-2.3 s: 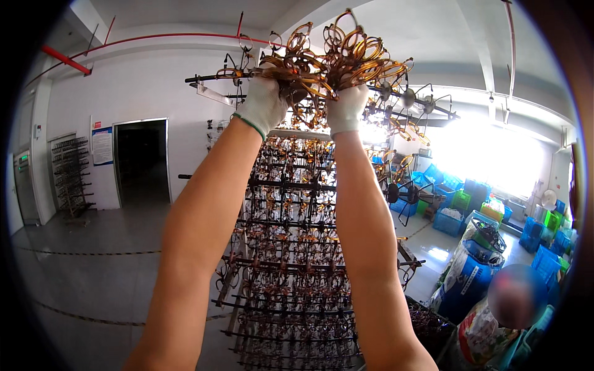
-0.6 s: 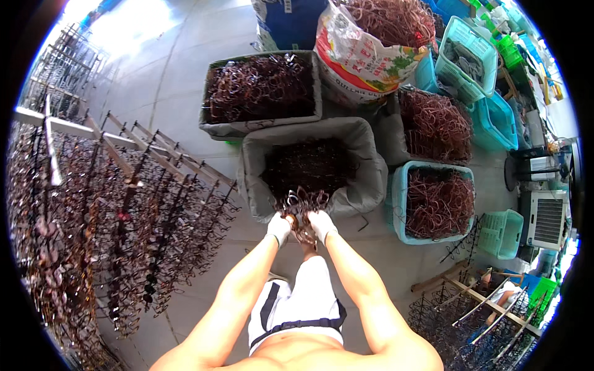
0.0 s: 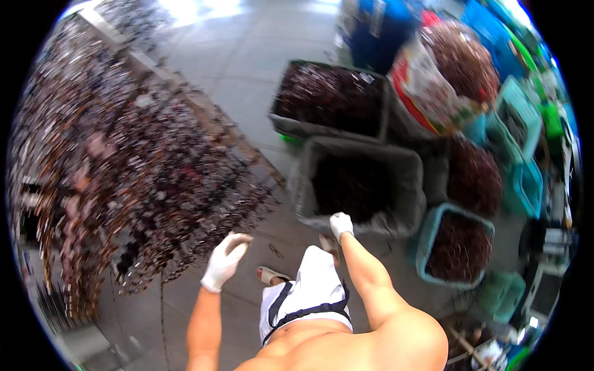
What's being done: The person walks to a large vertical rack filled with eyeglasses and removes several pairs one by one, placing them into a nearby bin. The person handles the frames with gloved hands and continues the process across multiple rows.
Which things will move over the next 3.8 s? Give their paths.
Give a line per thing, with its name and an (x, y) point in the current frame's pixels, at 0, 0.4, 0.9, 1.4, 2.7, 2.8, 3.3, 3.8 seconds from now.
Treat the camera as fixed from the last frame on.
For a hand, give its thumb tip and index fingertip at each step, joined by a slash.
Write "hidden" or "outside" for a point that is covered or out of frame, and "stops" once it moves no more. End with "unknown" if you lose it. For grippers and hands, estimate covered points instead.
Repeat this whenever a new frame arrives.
right hand: (332, 217)/(334, 218) (167, 284)/(161, 276) unknown

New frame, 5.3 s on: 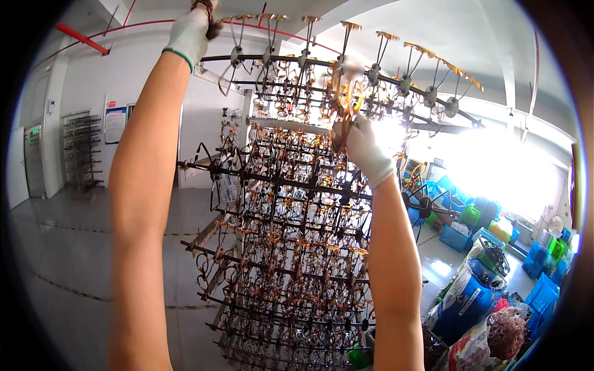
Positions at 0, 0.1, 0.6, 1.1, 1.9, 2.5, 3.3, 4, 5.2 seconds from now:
black spindle rod with wire clips: (329, 65) (334, 65) (366, 78) (360, 75) stops
bunch of brown eyeglass frames: (206, 11) (217, 3) (212, 51) (183, 55) (191, 36) (229, 50) (232, 34) (292, 40) (337, 302)
bunch of amber eyeglass frames: (347, 107) (344, 112) (489, 125) (496, 116) (464, 124) (484, 101) (460, 77) (405, 57) (435, 84)
left hand: (212, 7)/(217, 13) (213, 7)/(217, 15) (205, 48)/(210, 56) (198, 52)/(211, 48) (201, 48)/(221, 43) (246, 46)/(246, 55) (234, 50)/(236, 44) (293, 55)/(297, 58) (356, 74)/(346, 73)
right hand: (350, 124)/(341, 122) (346, 134)/(335, 127) (475, 145)/(467, 148) (470, 110)/(466, 102) (440, 125)/(435, 116) (470, 103)/(468, 101) (449, 88)/(438, 85) (386, 77)/(383, 70) (396, 105)/(390, 99)

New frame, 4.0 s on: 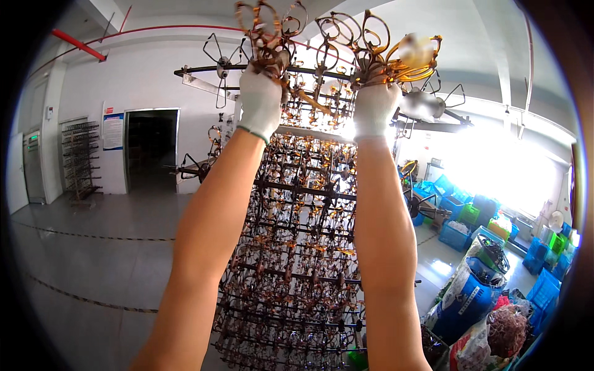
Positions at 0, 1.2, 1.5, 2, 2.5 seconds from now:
bunch of brown eyeglass frames: (271, 46) (317, 301) (325, 346) outside hidden
bunch of amber eyeglass frames: (385, 56) (415, 80) outside outside hidden
left hand: (272, 61)/(277, 63) (330, 76)/(322, 75) (359, 340)/(357, 336) outside (354, 286)/(358, 278)
right hand: (367, 77)/(363, 70) (376, 104)/(370, 98) (363, 338)/(358, 338) outside (457, 291)/(454, 283)

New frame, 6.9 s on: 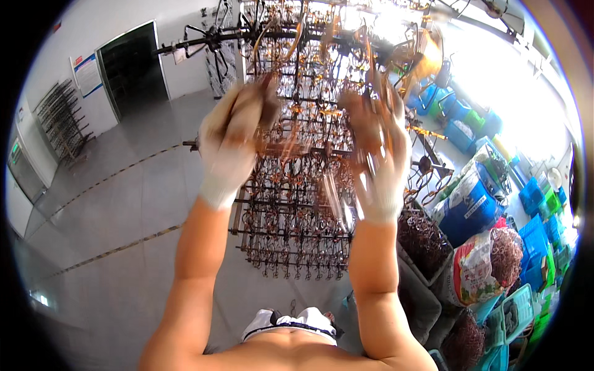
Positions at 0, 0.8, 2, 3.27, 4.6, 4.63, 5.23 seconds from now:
bunch of brown eyeglass frames: (269, 121) (206, 174) (242, 188) (235, 172) (278, 178) (276, 192) (312, 167)
bunch of amber eyeglass frames: (376, 125) (436, 207) (417, 213) (427, 204) (379, 158) (379, 159) (368, 151)
left hand: (296, 68)/(287, 65) (185, 142)/(197, 140) (214, 164)/(225, 152) (214, 152)/(227, 162) (245, 161)/(258, 161) (256, 162)/(270, 163) (298, 152)/(304, 169)
right hand: (373, 123)/(360, 118) (435, 185)/(426, 180) (427, 204)/(426, 206) (408, 194)/(405, 183) (369, 165)/(362, 154) (366, 164)/(360, 153) (350, 169)/(348, 160)

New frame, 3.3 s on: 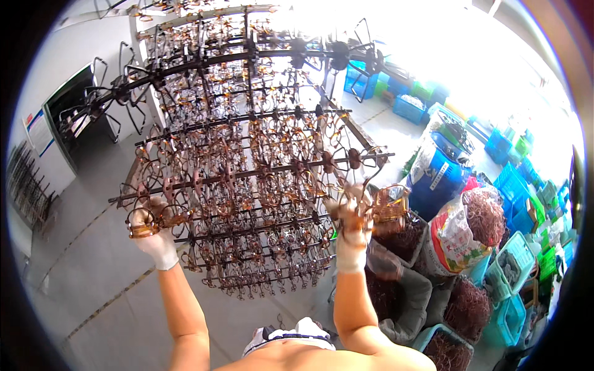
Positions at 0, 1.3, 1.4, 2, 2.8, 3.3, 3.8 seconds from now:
bunch of brown eyeglass frames: (158, 221) (190, 223) (189, 236) (223, 203) (388, 295) hidden hidden
bunch of amber eyeglass frames: (373, 209) (303, 173) (302, 174) (290, 168) (403, 298) hidden hidden
left hand: (136, 206)/(148, 214) (159, 212)/(167, 211) (166, 212)/(177, 211) (206, 191)/(215, 207) (397, 283)/(384, 279) (134, 210)/(127, 209) (114, 175)/(128, 168)
right hand: (347, 203)/(343, 191) (293, 183)/(284, 173) (289, 183)/(282, 172) (274, 191)/(270, 182) (395, 298)/(389, 300) (408, 174)/(392, 176) (377, 159)/(377, 156)

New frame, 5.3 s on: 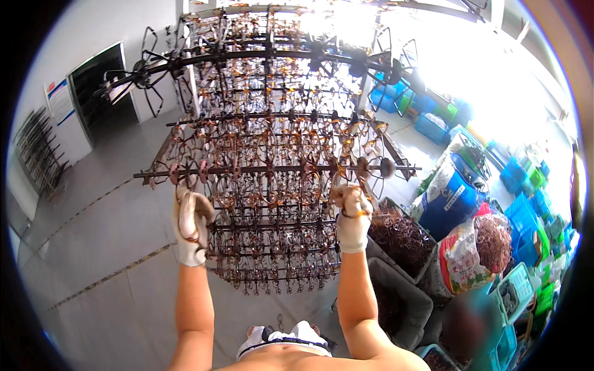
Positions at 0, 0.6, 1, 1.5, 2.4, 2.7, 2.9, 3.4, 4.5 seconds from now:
bunch of brown eyeglass frames: (195, 237) (193, 209) (188, 206) (181, 222) (233, 217) (232, 198) (213, 230) (164, 215) (163, 235)
bunch of amber eyeglass frames: (353, 206) (375, 197) (383, 228) (334, 194) (295, 186) (293, 180) (292, 209) (428, 231) (419, 155)
left hand: (179, 186)/(195, 186) (178, 188)/(181, 186) (180, 176)/(191, 170) (170, 212)/(192, 201) (202, 205)/(217, 214) (199, 187)/(216, 192) (186, 210)/(196, 203) (141, 193)/(145, 186) (152, 212)/(158, 219)
right hand: (352, 191)/(342, 196) (364, 185)/(353, 189) (346, 203)/(341, 206) (318, 179)/(314, 174) (288, 179)/(277, 181) (283, 183)/(273, 181) (290, 208)/(275, 198) (425, 228)/(417, 220) (414, 157)/(407, 153)

